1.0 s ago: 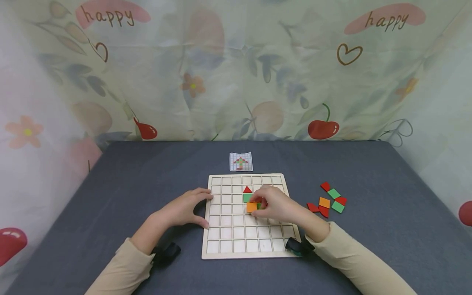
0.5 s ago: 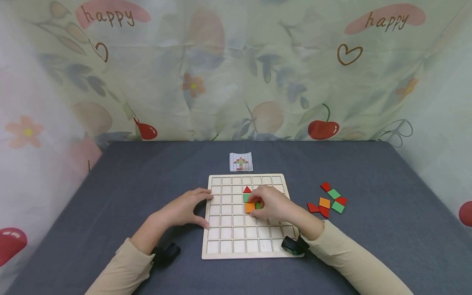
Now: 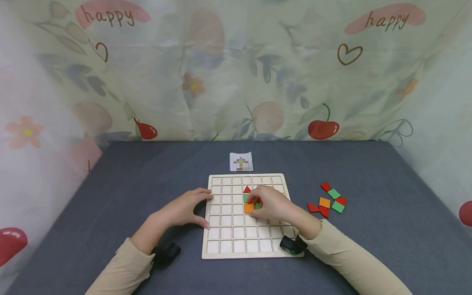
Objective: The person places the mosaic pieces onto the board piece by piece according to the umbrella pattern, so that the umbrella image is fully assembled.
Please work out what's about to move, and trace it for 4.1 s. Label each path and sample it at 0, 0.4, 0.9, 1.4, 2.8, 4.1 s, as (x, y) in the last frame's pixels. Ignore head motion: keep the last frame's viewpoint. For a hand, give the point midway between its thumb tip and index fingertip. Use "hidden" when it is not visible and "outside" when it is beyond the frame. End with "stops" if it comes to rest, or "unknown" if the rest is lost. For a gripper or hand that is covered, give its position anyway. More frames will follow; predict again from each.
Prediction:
green square tile: (334, 193) (334, 193) (334, 193) hidden (318, 186) (280, 194)
right hand: (248, 208) (251, 204) (281, 190) (314, 188) (311, 186) (277, 195)

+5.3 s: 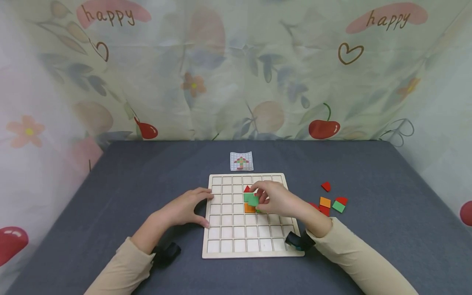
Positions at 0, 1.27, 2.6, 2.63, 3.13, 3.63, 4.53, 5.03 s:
green square tile: (253, 201) (238, 208) stops
red quarter-circle tile: (314, 206) (314, 206) (314, 206) (314, 206) (311, 206) (307, 199) (289, 194) (276, 194)
right hand: (253, 199) (240, 207) (304, 201) (305, 201) (307, 206) (302, 199) (285, 195) (274, 195)

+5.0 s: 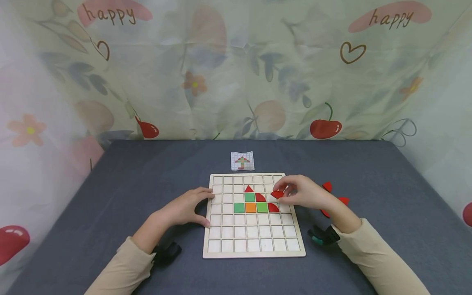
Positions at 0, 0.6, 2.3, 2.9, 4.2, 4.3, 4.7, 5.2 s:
red quarter-circle tile: (277, 194) (256, 196) (239, 198) stops
red quarter-circle tile: (327, 186) (327, 186) (327, 186) (327, 186) (328, 182) (327, 182) (321, 179) (305, 180)
right hand: (275, 195) (255, 196) (239, 197) (270, 181) (318, 182) (317, 182) (311, 180) (298, 181)

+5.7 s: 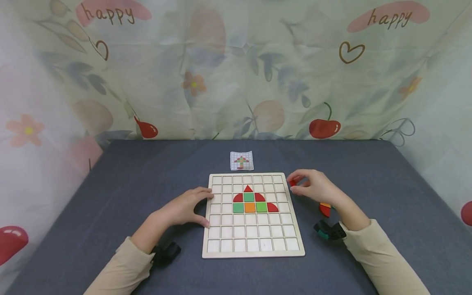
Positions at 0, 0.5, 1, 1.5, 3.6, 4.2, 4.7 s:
red quarter-circle tile: (293, 183) (282, 185) (268, 191) (256, 197) (227, 209) stops
right hand: (288, 184) (277, 188) (264, 192) (252, 198) (227, 207) (227, 208) (251, 194)

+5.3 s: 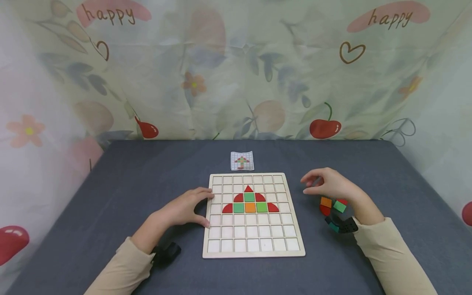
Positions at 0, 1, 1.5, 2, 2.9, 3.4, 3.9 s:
green square tile: (339, 206) (339, 207) (335, 205) (332, 198) (299, 194) (288, 197) (277, 201)
right hand: (300, 187) (334, 205) (332, 204) (329, 198) (300, 195) (290, 196) (279, 201)

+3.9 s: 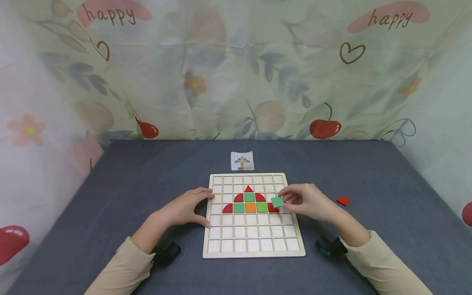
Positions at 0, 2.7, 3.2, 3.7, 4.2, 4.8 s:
green square tile: (277, 202) (252, 219) stops
orange square tile: (322, 200) (322, 200) (322, 200) (321, 199) (321, 196) (306, 192)
right hand: (280, 201) (278, 198) (309, 190) (313, 198) (313, 197) (299, 192)

